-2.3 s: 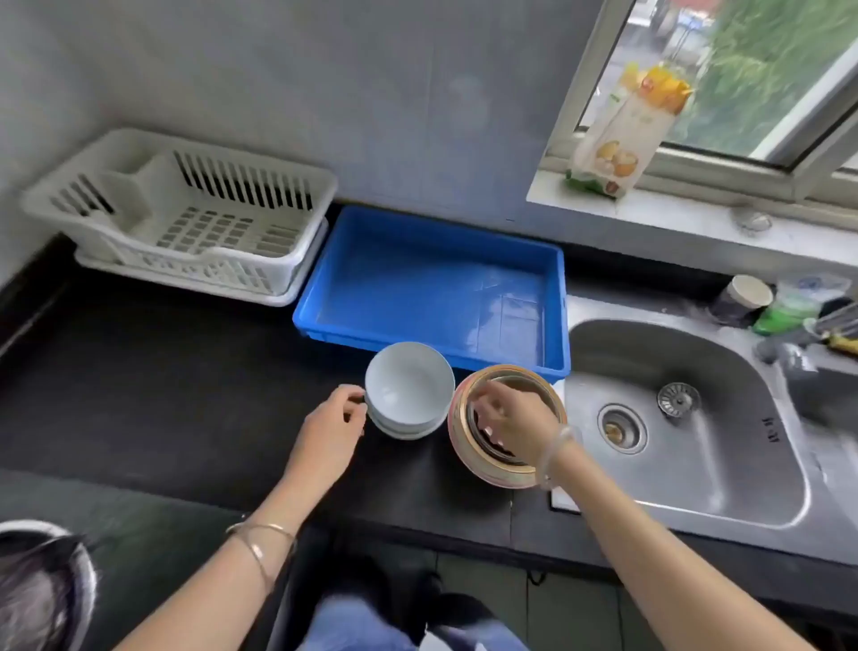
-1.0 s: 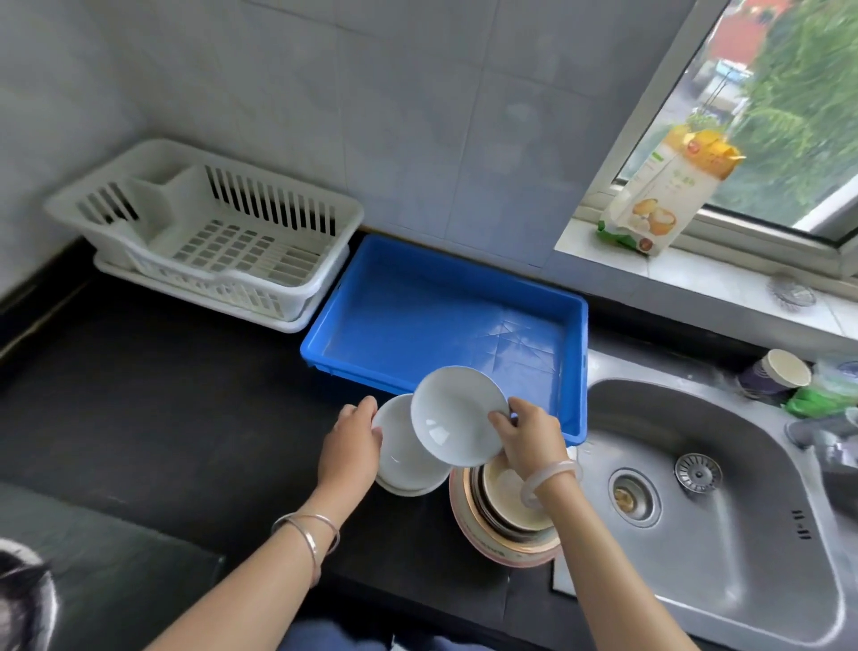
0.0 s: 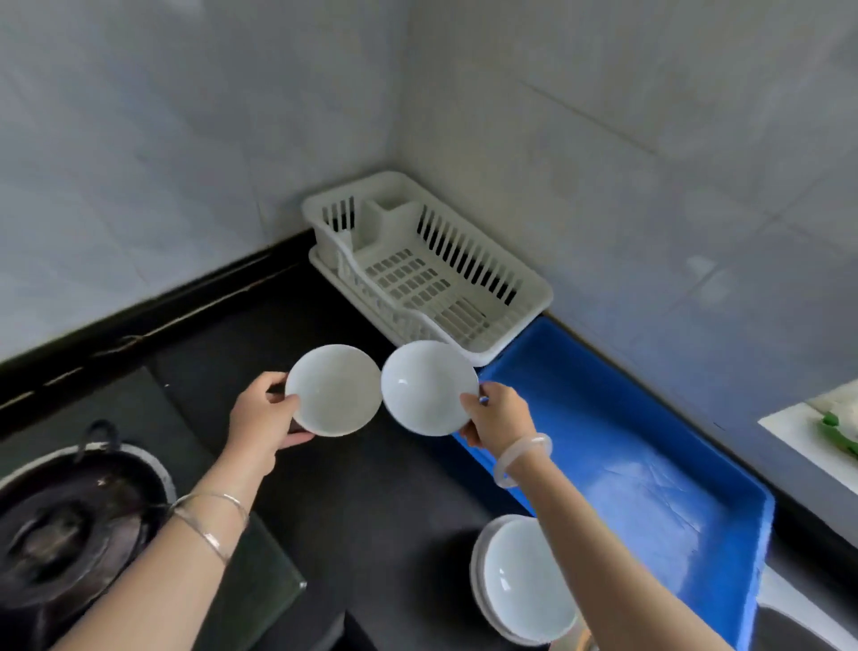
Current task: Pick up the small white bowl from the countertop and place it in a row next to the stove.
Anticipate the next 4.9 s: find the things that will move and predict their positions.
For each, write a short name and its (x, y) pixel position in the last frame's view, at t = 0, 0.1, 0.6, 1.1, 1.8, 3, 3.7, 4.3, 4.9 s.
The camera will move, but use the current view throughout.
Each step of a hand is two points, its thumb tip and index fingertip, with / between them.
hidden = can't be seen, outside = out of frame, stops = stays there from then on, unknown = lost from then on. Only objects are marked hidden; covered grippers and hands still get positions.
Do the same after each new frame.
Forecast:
small white bowl: (429, 388) (391, 363) (301, 310) (294, 300) (286, 283) (281, 276) stops
small white bowl: (332, 389) (296, 375) (219, 325) (221, 322) (219, 310) stops
small white bowl: (528, 580) (528, 580) (528, 580) (528, 580) (528, 580) (528, 580) (517, 569) (559, 562) (598, 566)
small white bowl: hidden hidden hidden hidden hidden hidden hidden (503, 589) (529, 571)
left hand: (294, 397)/(292, 374) (260, 390)/(254, 369) (197, 345)/(186, 333) (201, 339)/(189, 329) (202, 324)/(190, 320) (337, 391)/(347, 387) (500, 531)/(515, 512) (500, 532)/(503, 526) (510, 511)/(509, 522)
right hand: (470, 400)/(465, 411) (430, 376)/(423, 380) (329, 325)/(327, 326) (319, 313)/(319, 317) (304, 302)/(314, 297) (387, 344)/(372, 352) (564, 564)/(577, 567) (613, 570)/(617, 592) (651, 581)/(650, 608)

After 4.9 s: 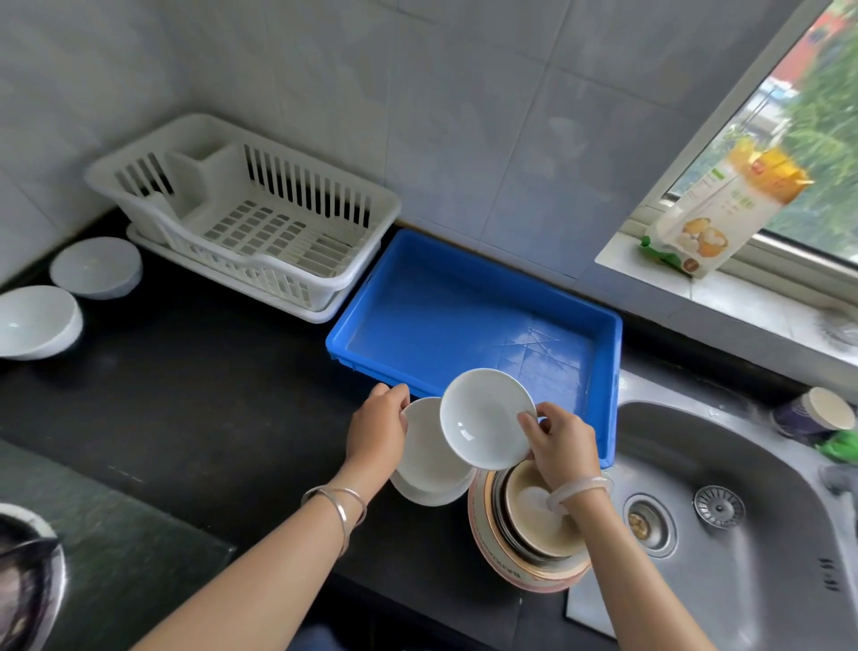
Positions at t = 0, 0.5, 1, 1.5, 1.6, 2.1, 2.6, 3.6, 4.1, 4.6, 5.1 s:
small white bowl: (487, 419) (395, 353) (223, 327) (190, 318) (187, 318) (185, 320) (167, 302) (159, 298) stops
small white bowl: (429, 446) (316, 378) (136, 385) (105, 374) (105, 374) (104, 372) (93, 361) stops
small white bowl: (432, 495) (432, 495) (432, 495) (432, 495) (432, 495) (432, 495) (432, 495) (432, 495) (432, 495) (429, 458) (434, 453)
left hand: (401, 405)/(402, 414) (270, 382)/(268, 378) (92, 416)/(85, 398) (72, 407)/(57, 396) (73, 406)/(57, 396) (93, 403)/(64, 398) (82, 391)/(57, 386) (100, 398)/(78, 391) (306, 407)/(314, 397) (394, 442)/(398, 417) (386, 445)/(389, 423)
right hand: (524, 411)/(527, 431) (439, 349)/(444, 368) (275, 329)/(272, 338) (240, 317)/(239, 327) (235, 316)/(236, 324) (219, 337)/(238, 325) (201, 321)/(214, 312) (203, 305)/(203, 307) (384, 372)/(375, 382) (461, 431)/(473, 427) (467, 417)/(474, 418)

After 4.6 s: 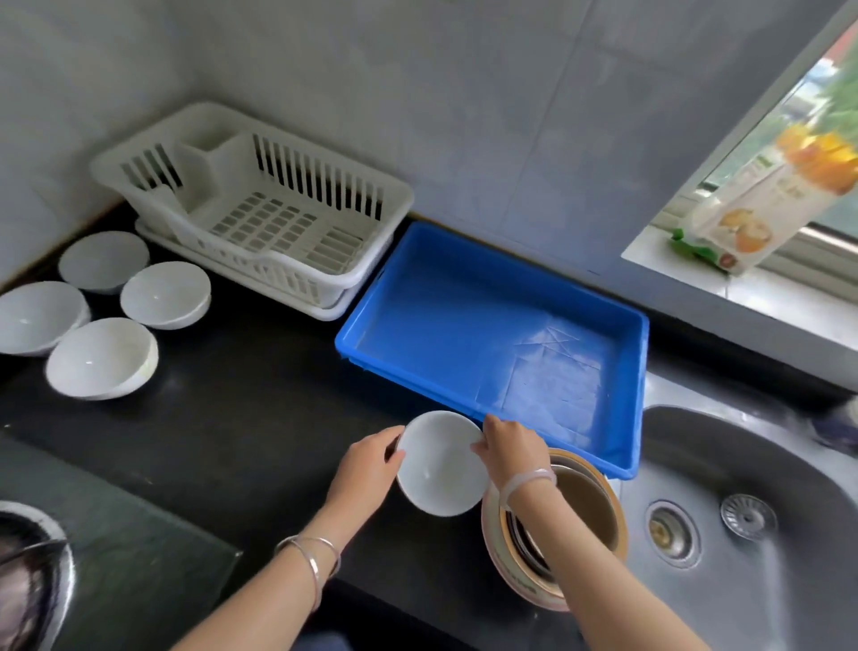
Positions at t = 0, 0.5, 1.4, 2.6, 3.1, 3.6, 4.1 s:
small white bowl: (441, 462) (446, 457) (433, 382) (260, 347) (250, 333) (242, 327) (236, 328)
off-white bowl: hidden (401, 473) (362, 434) (177, 414) (185, 404) (189, 401) (181, 400)
left hand: (405, 447)/(410, 421) (397, 451)/(400, 427) (315, 448)/(307, 424) (144, 456)/(119, 445) (164, 444)/(126, 436) (165, 442)/(132, 433) (226, 454)/(205, 441)
right hand: (475, 436)/(488, 433) (482, 422)/(489, 424) (466, 381)/(468, 388) (283, 356)/(291, 346) (276, 349)/(282, 339) (273, 341)/(277, 339) (314, 344)/(302, 353)

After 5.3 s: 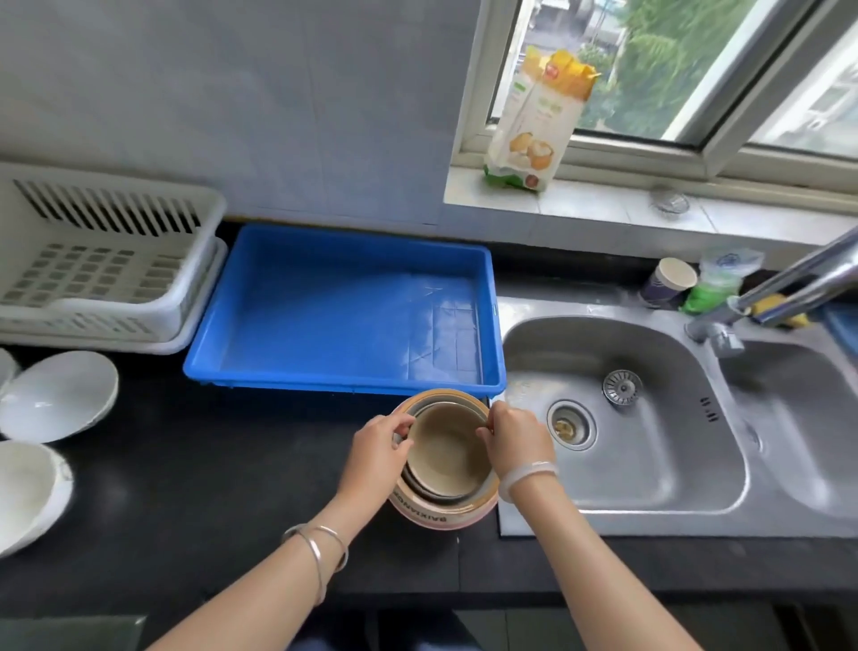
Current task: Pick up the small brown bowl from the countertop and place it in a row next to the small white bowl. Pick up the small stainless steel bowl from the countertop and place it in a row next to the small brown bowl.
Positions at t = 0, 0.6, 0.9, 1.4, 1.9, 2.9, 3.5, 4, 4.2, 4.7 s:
small brown bowl: (448, 450) (473, 434) (493, 411) (425, 370) (226, 392) (148, 417) stops
small brown bowl: hidden (434, 460) (444, 448) (362, 397) (162, 466) (124, 508) (122, 509) (108, 513) stops
left hand: (411, 433)/(415, 412) (413, 428)/(418, 426) (415, 417)/(418, 427) (316, 402)/(317, 409) (113, 507)/(113, 513) (77, 559)/(67, 554) (73, 557)/(71, 543) (245, 448)/(252, 431) (355, 421)/(363, 414) (403, 431)/(412, 404)
right hand: (483, 419)/(493, 419) (512, 425)/(522, 437) (528, 413)/(537, 421) (459, 369)/(462, 372) (273, 386)/(270, 382) (190, 419)/(192, 408) (191, 410)/(195, 404) (387, 397)/(378, 403) (467, 409)/(465, 407) (487, 426)/(493, 428)

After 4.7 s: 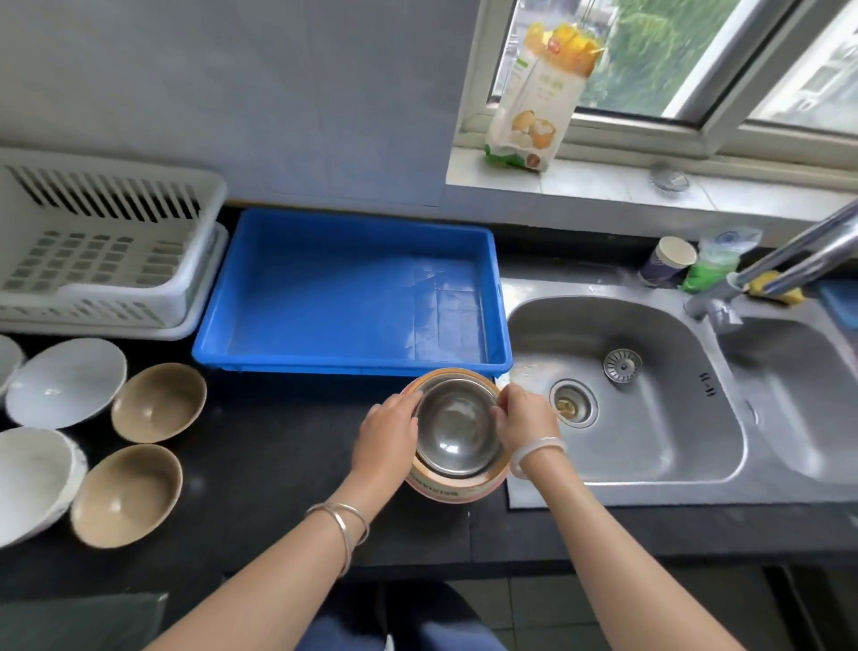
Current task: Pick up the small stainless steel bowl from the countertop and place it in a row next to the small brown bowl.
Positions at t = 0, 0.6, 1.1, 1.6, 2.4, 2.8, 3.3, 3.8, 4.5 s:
small stainless steel bowl: (456, 427) (493, 410) (474, 373) (334, 373) (253, 413) (247, 411) stops
small stainless steel bowl: hidden (443, 434) (417, 396) (297, 443) (257, 502) (258, 500) (254, 499) (221, 514) (221, 514)
small stainless steel bowl: hidden hidden (431, 435) (431, 435) (431, 435) (431, 435) (431, 435) (431, 435) (451, 430)
left hand: (415, 409)/(422, 383) (423, 402)/(420, 406) (381, 381)/(377, 388) (233, 460)/(228, 472) (177, 538)/(179, 540) (171, 530)/(181, 533) (169, 534)/(181, 535) (252, 447)/(260, 432) (413, 418)/(410, 392)
right hand: (495, 403)/(501, 405) (535, 406)/(534, 407) (516, 371)/(517, 372) (377, 366)/(376, 361) (296, 397)/(297, 392) (289, 402)/(290, 395) (293, 402)/(291, 397) (377, 380)/(368, 388) (489, 404)/(492, 399)

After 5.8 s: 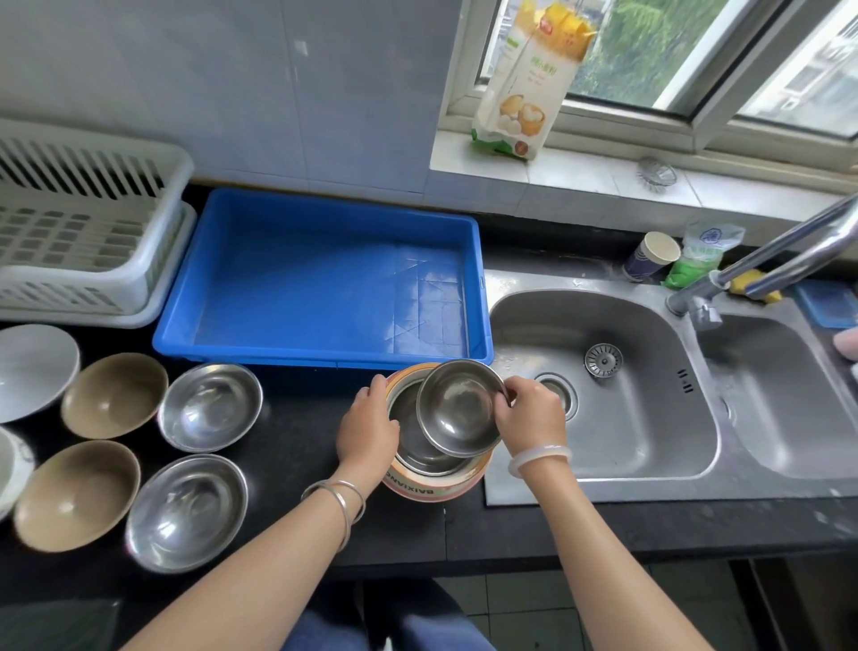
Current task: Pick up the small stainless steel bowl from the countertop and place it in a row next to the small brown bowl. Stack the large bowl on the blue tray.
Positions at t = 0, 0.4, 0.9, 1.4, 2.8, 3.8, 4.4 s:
small stainless steel bowl: (461, 408) (469, 406) (479, 390) (406, 346) (304, 416) stops
small stainless steel bowl: (417, 438) (422, 434) (426, 424) (357, 419) (310, 512) (287, 506) (287, 506)
left hand: (395, 415)/(388, 390) (390, 404)/(384, 384) (396, 384)/(392, 398) (301, 393)/(305, 392) (252, 485)/(259, 480) (378, 418)/(374, 410) (376, 415)/(377, 402)
right hand: (505, 393)/(503, 404) (506, 392)/(504, 403) (513, 375)/(511, 387) (430, 329)/(432, 337) (357, 382)/(353, 391) (484, 397)/(486, 381) (493, 418)/(487, 436)

